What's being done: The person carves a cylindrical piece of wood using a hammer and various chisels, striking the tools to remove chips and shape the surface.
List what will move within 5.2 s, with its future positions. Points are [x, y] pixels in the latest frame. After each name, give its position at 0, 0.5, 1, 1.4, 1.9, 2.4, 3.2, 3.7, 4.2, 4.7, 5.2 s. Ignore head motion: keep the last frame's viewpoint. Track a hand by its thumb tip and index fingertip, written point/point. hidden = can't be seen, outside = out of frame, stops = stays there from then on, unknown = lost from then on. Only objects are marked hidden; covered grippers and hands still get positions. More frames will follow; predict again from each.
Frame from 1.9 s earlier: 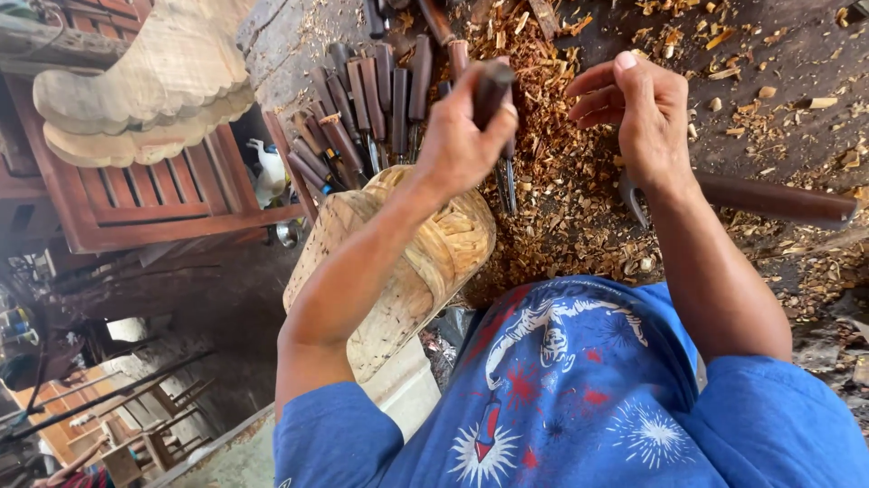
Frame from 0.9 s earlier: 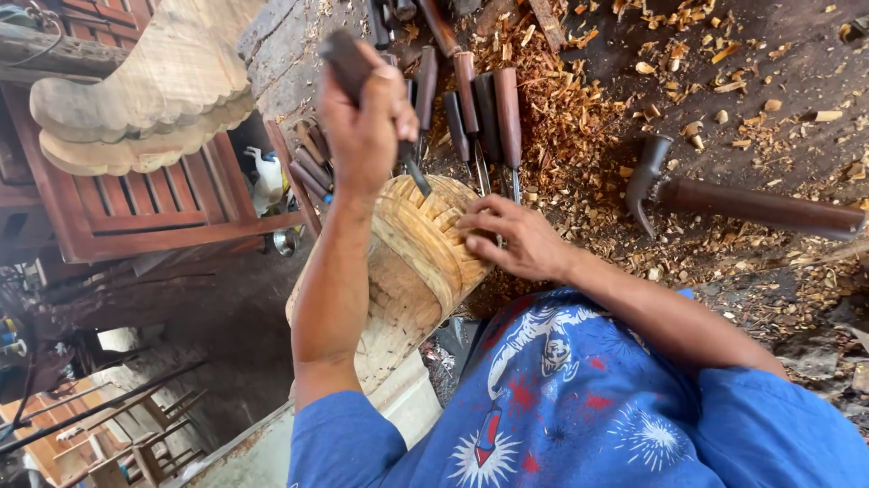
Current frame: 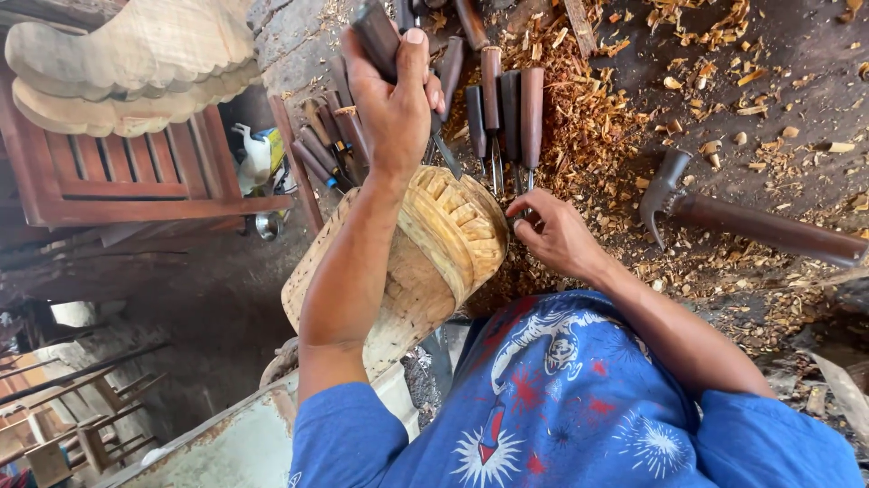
claw hammer with wooden handle: [733, 220] [745, 226] [714, 256] [680, 327] [652, 309] [634, 299] [623, 298] [638, 314] [642, 315] [622, 296] [618, 295]
dark brown-handled carving chisel: [410, 88] [512, 186] [486, 281] [490, 277] [489, 270] [486, 264] [485, 269] [488, 272] [482, 263] [481, 257] [476, 245]
left hand: [414, 39]/[398, 36] [528, 208]/[523, 170] [549, 331]/[521, 324] [557, 316]/[512, 320] [558, 294]/[523, 304] [556, 288]/[513, 299] [552, 297]/[502, 303] [554, 310]/[516, 316] [551, 286]/[499, 300] [554, 272]/[509, 292] [555, 287]/[515, 290]
right hand: [523, 223]/[513, 216] [621, 225]/[623, 206] [673, 258]/[704, 234] [630, 311]/[655, 307] [599, 295]/[606, 307] [589, 284]/[596, 290] [584, 275]/[593, 288] [596, 283]/[604, 299] [601, 289]/[613, 307] [591, 278]/[598, 289] [585, 280]/[591, 277]

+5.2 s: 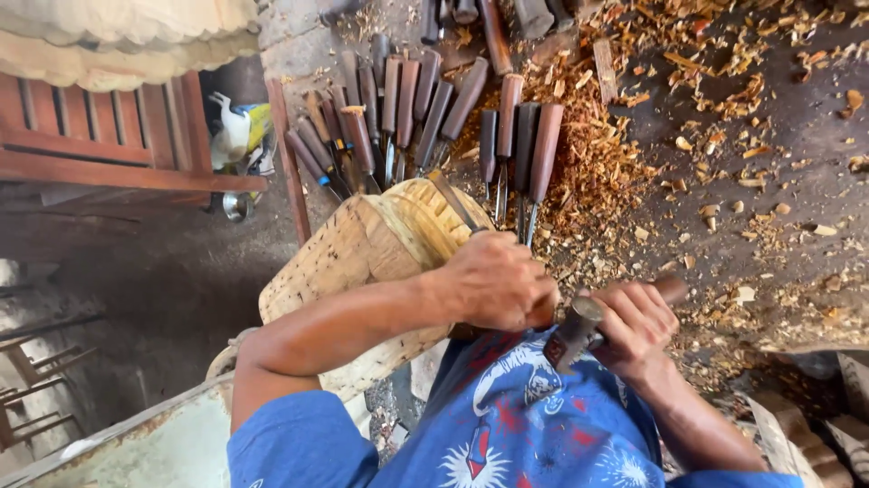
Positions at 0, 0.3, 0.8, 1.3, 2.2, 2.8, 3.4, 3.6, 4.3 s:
cylindrical carved wood block: [376, 266] [376, 266] [376, 266] [376, 266] [385, 314] [366, 313] [399, 286] stops
claw hammer with wooden handle: [608, 321] [621, 330] [638, 337] [628, 321] [533, 283] [531, 308] [609, 250] [583, 197] [430, 50]
dark brown-handled carving chisel: [492, 253] [493, 268] [496, 270] [503, 263] [384, 137] [401, 136] [428, 157] stops
left hand: [564, 305]/[521, 303] [565, 303]/[520, 309] [568, 295]/[525, 306] [575, 283]/[529, 297] [401, 122]/[387, 90] [422, 142]/[415, 126] [440, 156]/[432, 144] [438, 154]/[424, 131] [445, 152]/[429, 132]
right hand: [585, 303]/[592, 301] [596, 295]/[604, 311] [604, 296]/[606, 316] [599, 292]/[606, 302] [490, 265]/[510, 255] [491, 301]/[515, 267] [568, 256]/[591, 253] [562, 205]/[576, 179] [428, 69]/[410, 52]

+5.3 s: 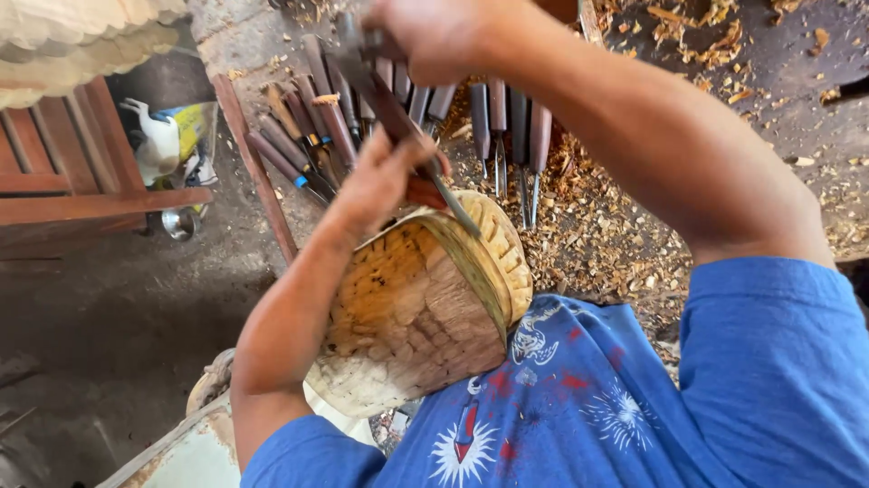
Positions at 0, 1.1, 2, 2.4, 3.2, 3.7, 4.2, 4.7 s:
claw hammer with wooden handle: [401, 38] [398, 17] [699, 237] [680, 237] [467, 292] [488, 279] [500, 289] [493, 254]
dark brown-handled carving chisel: [418, 152] [427, 146] [390, 179] [424, 286] hidden hidden hidden hidden
left hand: [423, 137]/[414, 128] [448, 138]/[432, 120] [404, 180]/[397, 165] [456, 273]/[421, 267] [469, 298]/[437, 289] [476, 298]/[445, 286] [468, 306]/[431, 293] [490, 310]/[460, 294]
right hand: [421, 59]/[394, 53] [435, 60]/[400, 46] [654, 221]/[678, 218] [644, 224]/[659, 228] [428, 371]/[408, 341] [443, 354]/[421, 336] [457, 391]/[435, 360] [446, 337]/[432, 311]

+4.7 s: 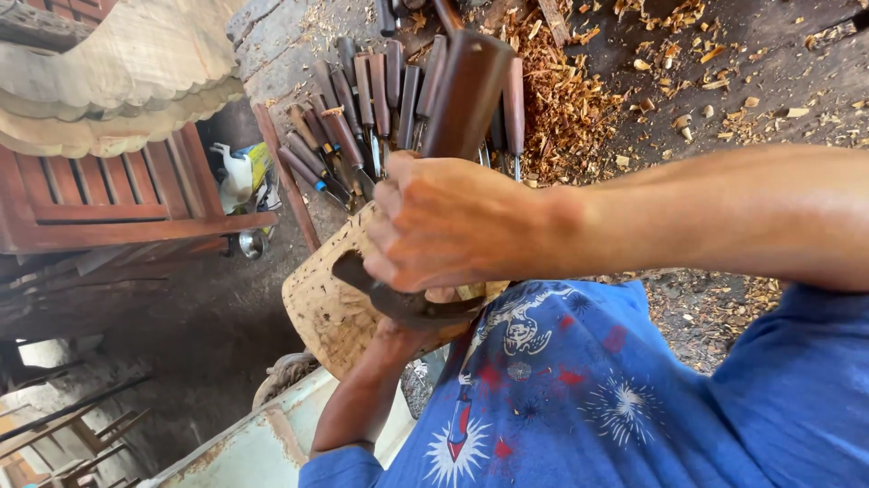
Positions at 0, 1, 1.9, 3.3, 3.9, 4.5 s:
claw hammer with wooden handle: [441, 197] [460, 200] [482, 176] [469, 201] [474, 175] [493, 194]
right hand: [408, 272]/[392, 249] [416, 268]/[401, 256] [436, 242]/[421, 228] [428, 265]/[402, 248] [425, 236]/[408, 223] [416, 256]/[396, 242]

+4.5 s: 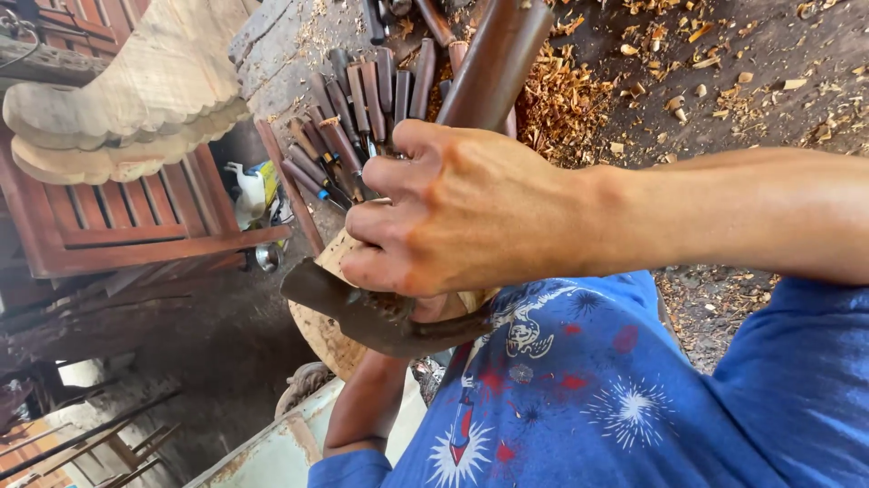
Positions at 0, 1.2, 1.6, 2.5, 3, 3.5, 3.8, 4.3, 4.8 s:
cylindrical carved wood block: [373, 301] [373, 301] [383, 283] [417, 273] [422, 290] stops
claw hammer with wooden handle: [448, 197] [724, 144] [767, 136] stops
dark brown-handled carving chisel: hidden [274, 247] [328, 75] [415, 129] [398, 116] stops
large reddish-brown-handled chisel: [512, 122] [512, 122] [512, 122] [512, 122] [506, 105] [489, 99] [496, 77] [518, 58] [537, 42]
long black-handled chisel: hidden [467, 106] [467, 106] [467, 106] [467, 106] [467, 106] [467, 106] [467, 106] [465, 64]
slim pinkish-brown-handled chisel: hidden [459, 94] [459, 94] [459, 94] [459, 94] [459, 94] [453, 78] [455, 64] hidden
short dark-handled chisel: hidden [445, 118] [445, 118] [445, 118] [445, 118] [441, 91] [439, 75] [435, 50] [435, 49]
right hand: [396, 261]/[376, 248] [666, 161]/[679, 128] [504, 246]/[495, 206] [498, 224]/[490, 194] [504, 136]/[532, 72] [493, 122]/[513, 75] [498, 98]/[520, 54] [523, 80]/[547, 23] [540, 63]/outside

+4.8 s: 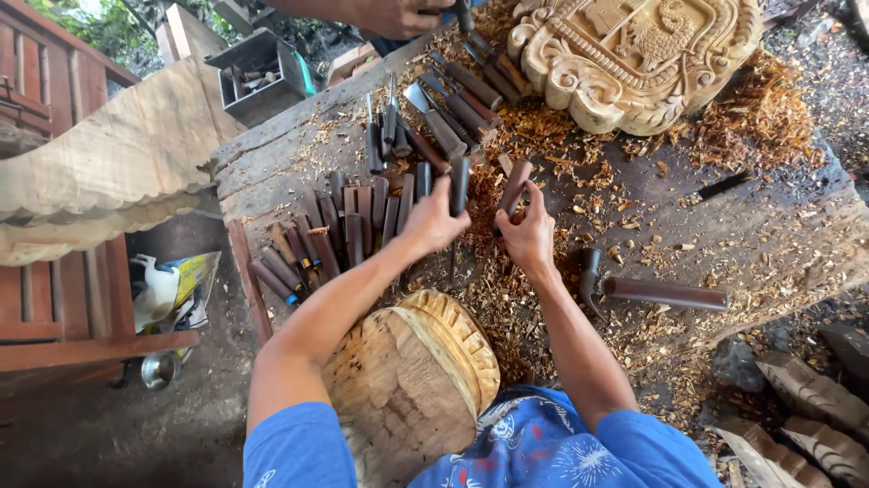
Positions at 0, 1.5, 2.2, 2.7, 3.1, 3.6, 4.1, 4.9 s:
cylindrical carved wood block: [405, 386] [392, 399] [381, 395] [397, 398] [426, 406] [593, 372] [615, 399] [596, 451]
large reddish-brown-handled chisel: [509, 201] [479, 265] stops
long black-handled chisel: [458, 203] [385, 251] stops
left hand: [463, 217]/[447, 180] [332, 240]/[301, 213] [208, 421]/[195, 424] [254, 417]/[251, 409] [315, 394]/[317, 378] [446, 313]/[456, 291] [440, 295]/[451, 274] [451, 276]/[464, 235]
right hand: [503, 213]/[533, 179] [482, 315]/[467, 300] [478, 336]/[457, 293] [509, 328]/[477, 299] [559, 320]/[526, 292] [649, 369]/[615, 283] [673, 367]/[665, 254] [609, 476]/[616, 391]

